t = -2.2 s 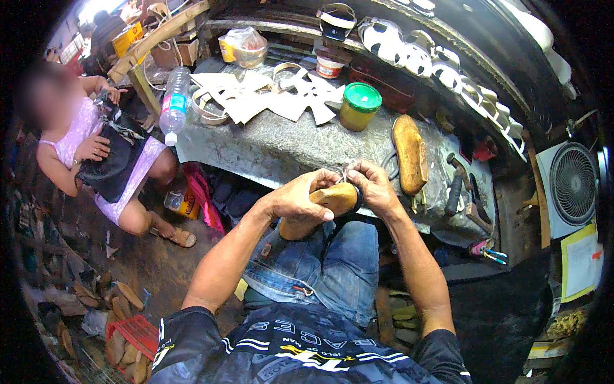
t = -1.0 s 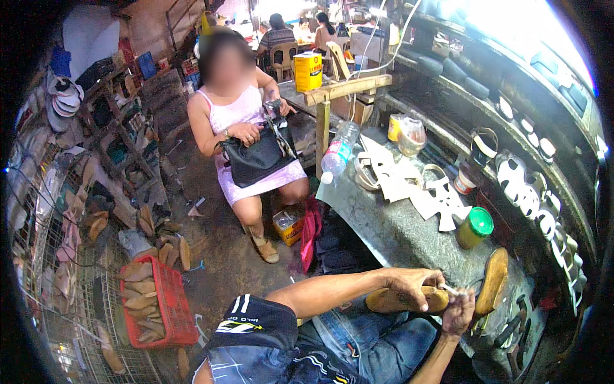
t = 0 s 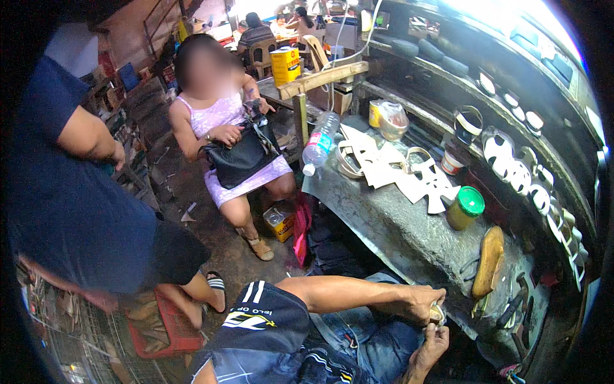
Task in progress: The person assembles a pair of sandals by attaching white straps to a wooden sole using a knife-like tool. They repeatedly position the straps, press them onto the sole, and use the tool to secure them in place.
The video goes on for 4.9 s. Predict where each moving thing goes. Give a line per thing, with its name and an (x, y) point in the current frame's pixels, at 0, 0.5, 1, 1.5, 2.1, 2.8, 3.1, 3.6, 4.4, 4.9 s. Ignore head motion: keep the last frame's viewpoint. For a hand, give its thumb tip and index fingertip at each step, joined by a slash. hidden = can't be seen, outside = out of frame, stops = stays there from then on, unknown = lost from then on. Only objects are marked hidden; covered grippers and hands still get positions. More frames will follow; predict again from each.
wooden shoe last with insole: (413, 307) (411, 314) (417, 315) (395, 305) (387, 311) (393, 327) (392, 315) stops
white cut-out sandal upper with straps: (425, 180) (425, 180) (425, 180) (425, 180) (425, 180) (425, 180) (417, 182) (418, 169) (431, 166) (443, 307)
white cut-out sandal upper with straps: (369, 158) (369, 158) (369, 158) (369, 158) (369, 158) (369, 158) (369, 158) (369, 158) (382, 155) (378, 157)
left hand: (425, 323)/(437, 300) (429, 333)/(447, 319) (433, 333)/(437, 314) (381, 300)/(383, 281) (395, 297)/(400, 287) (416, 309)/(415, 285) (408, 331)/(429, 333) (392, 299)/(389, 276) (388, 191)/(390, 176) (396, 311)/(390, 282)
right hand: (432, 325)/(431, 330) (432, 330)/(436, 332) (437, 325)/(442, 329) (413, 337)/(408, 300) (366, 338)/(401, 321) (440, 243)/(452, 226) (423, 174)/(421, 158) (428, 160)/(435, 154) (428, 155)/(433, 143) (474, 300)/(476, 268)

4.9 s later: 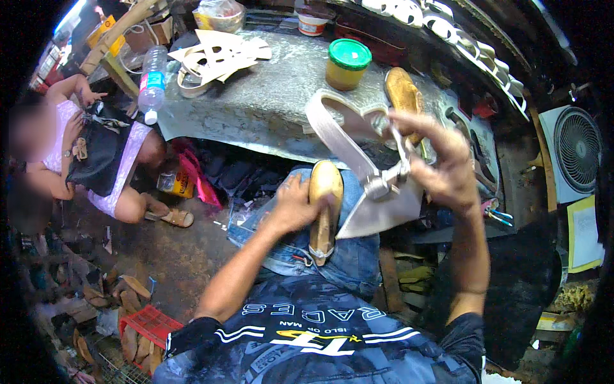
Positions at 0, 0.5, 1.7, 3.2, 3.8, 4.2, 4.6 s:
wooden shoe last with insole: (324, 209) (343, 206) (336, 196) (360, 208) (338, 224) (337, 222) (343, 222)
white cut-out sandal upper with straps: (374, 178) (417, 224) (350, 202) (365, 196) (335, 216) stops
left hand: (329, 200)/(305, 174) (348, 212)/(349, 173) (289, 180)/(298, 183) (342, 225)/(329, 195) (336, 203)/(333, 179) (329, 192)/(329, 169) (333, 190)/(331, 186)
right hand: (411, 155)/(392, 115) (438, 228)/(445, 206) (356, 209)/(354, 192) (392, 160)/(392, 164) (347, 186)/(349, 179) (350, 185)/(353, 182) (355, 191)/(358, 187)

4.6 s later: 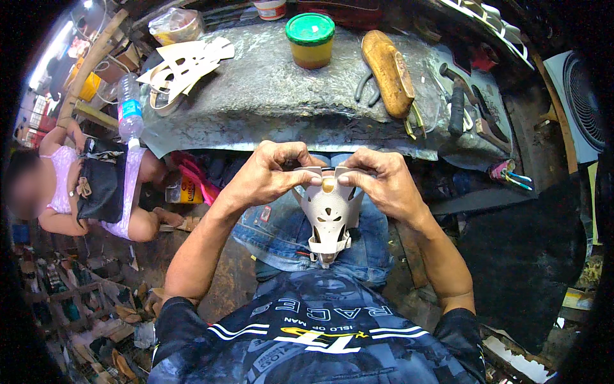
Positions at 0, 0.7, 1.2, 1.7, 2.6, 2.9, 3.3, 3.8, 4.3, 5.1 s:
wooden shoe last with insole: (328, 216) (339, 241) (342, 251) (342, 248) (332, 254) (334, 218) (329, 214) (331, 216) (337, 161) (322, 183)
white cut-out sandal upper with straps: (328, 206) (339, 239) (342, 249) (343, 245) (330, 256) (335, 209) (330, 195) (333, 196) (326, 149) (318, 171)
brown wooden shoe last: (388, 73) (388, 73) (388, 73) (388, 73) (388, 73) (388, 73) (388, 73) (388, 73) (388, 73) (427, 65)
left hand: (316, 181)/(314, 177) (335, 217)/(328, 213) (337, 234)/(334, 229) (345, 234)/(334, 230) (333, 254)/(348, 258) (334, 180)/(346, 188) (308, 186)/(313, 175) (311, 186)/(319, 183) (268, 149)/(300, 152) (262, 164)/(295, 155)
right hand: (341, 179)/(345, 173) (351, 216)/(355, 214) (357, 231)/(361, 228) (351, 231)/(356, 230) (346, 256)/(360, 247) (348, 189)/(351, 187) (353, 185)/(357, 177) (356, 188)/(351, 183) (314, 182)/(319, 169) (413, 78)/(419, 58)

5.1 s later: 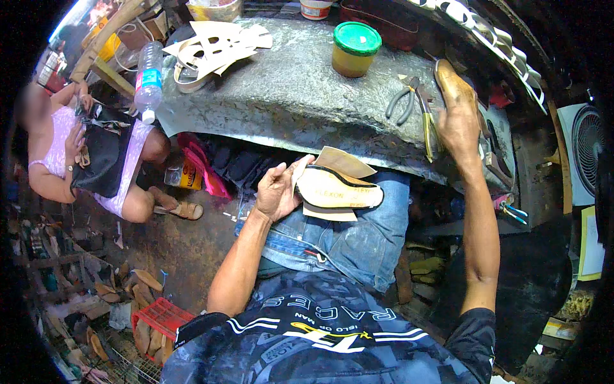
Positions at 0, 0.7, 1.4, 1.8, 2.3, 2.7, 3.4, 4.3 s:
wooden shoe last with insole: (339, 190) (337, 192) (330, 197) (339, 195) (339, 199) (333, 193) (346, 203) (353, 206)
white cut-out sandal upper with straps: (336, 178) (334, 183) (329, 191) (331, 188) (335, 187) (328, 186) (343, 195) (357, 196)
lasting pliers with yellow-green handles: (427, 120) (408, 185) (349, 206) (338, 212) (333, 208) (350, 191) (390, 190) (372, 179)
left hand: (282, 162)/(314, 158) (311, 175)/(315, 161) (312, 182)/(316, 171) (316, 181)/(314, 168) (317, 181)/(317, 169) (315, 192)/(319, 165) (345, 185)/(357, 173) (349, 176)/(353, 167)
right hand: (438, 105)/(448, 87) (400, 187)/(399, 172) (341, 215)/(338, 185) (330, 224)/(331, 194) (333, 231)/(338, 202) (342, 212)/(356, 173) (389, 214)/(386, 180) (380, 193)/(368, 170)

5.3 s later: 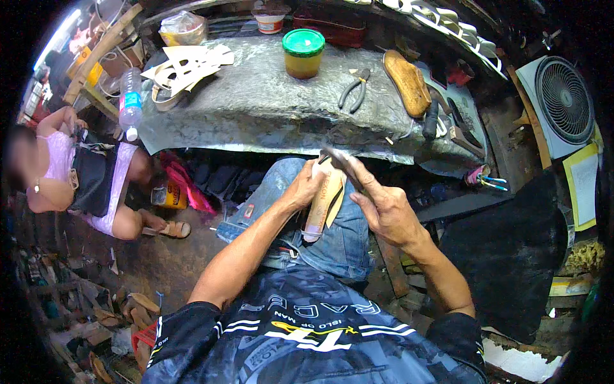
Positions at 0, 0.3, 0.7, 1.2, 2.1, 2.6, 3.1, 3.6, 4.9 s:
wooden shoe last with insole: (320, 200) (316, 196) (340, 210) (316, 208) (324, 192) (324, 194) (321, 196) (329, 195) (320, 204)
white cut-out sandal upper with straps: (323, 188) (317, 183) (325, 184) (318, 180) (323, 181) (323, 183) (320, 185) (329, 185) (318, 205)
lasting pliers with yellow-green handles: (349, 175) (338, 175) (348, 185) (361, 197) (334, 210) (343, 226) (345, 234) (363, 184) (337, 188)
left hand: (330, 173)/(323, 160) (325, 186)/(317, 165) (285, 169)/(313, 170) (282, 184)/(294, 176) (327, 212)/(301, 183) (325, 214)/(300, 184) (323, 207)/(301, 182) (334, 226)/(313, 180) (318, 200)/(307, 181)
right hand: (355, 199)/(355, 160) (343, 191)/(343, 166) (334, 202)/(330, 189) (343, 199)/(336, 198) (360, 222)/(337, 200) (357, 246)/(345, 216) (352, 251)/(346, 223) (346, 199)/(361, 189) (359, 206)/(338, 179)

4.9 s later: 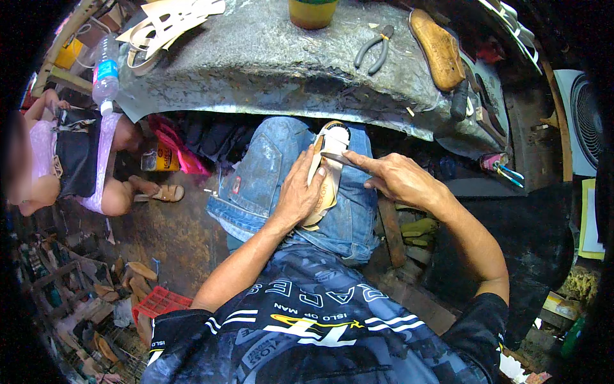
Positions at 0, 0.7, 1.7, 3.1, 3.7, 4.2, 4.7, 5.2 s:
wooden shoe last with insole: (324, 175) (322, 175) (308, 168) (304, 156) (307, 152) (308, 156) (301, 156) (297, 162)
white cut-out sandal upper with straps: (321, 176) (318, 179) (300, 164) (301, 153) (304, 147) (306, 149) (290, 148) (297, 156)
lasting pliers with yellow-green handles: (345, 160) (358, 173) (356, 190) (301, 177) (290, 163) (296, 173) (302, 156) (346, 198)
left hand: (322, 171)/(310, 147) (327, 156)/(315, 139) (278, 187)/(283, 142) (263, 148)/(269, 137) (266, 137)/(272, 131) (274, 139)/(273, 137) (274, 155)/(270, 133) (277, 183)/(293, 138)
right hand: (369, 183)/(347, 151) (367, 192)/(357, 162) (356, 211)/(356, 173) (296, 193)/(296, 153) (291, 180)/(295, 142) (303, 197)/(299, 157) (301, 190)/(301, 144) (339, 218)/(345, 179)

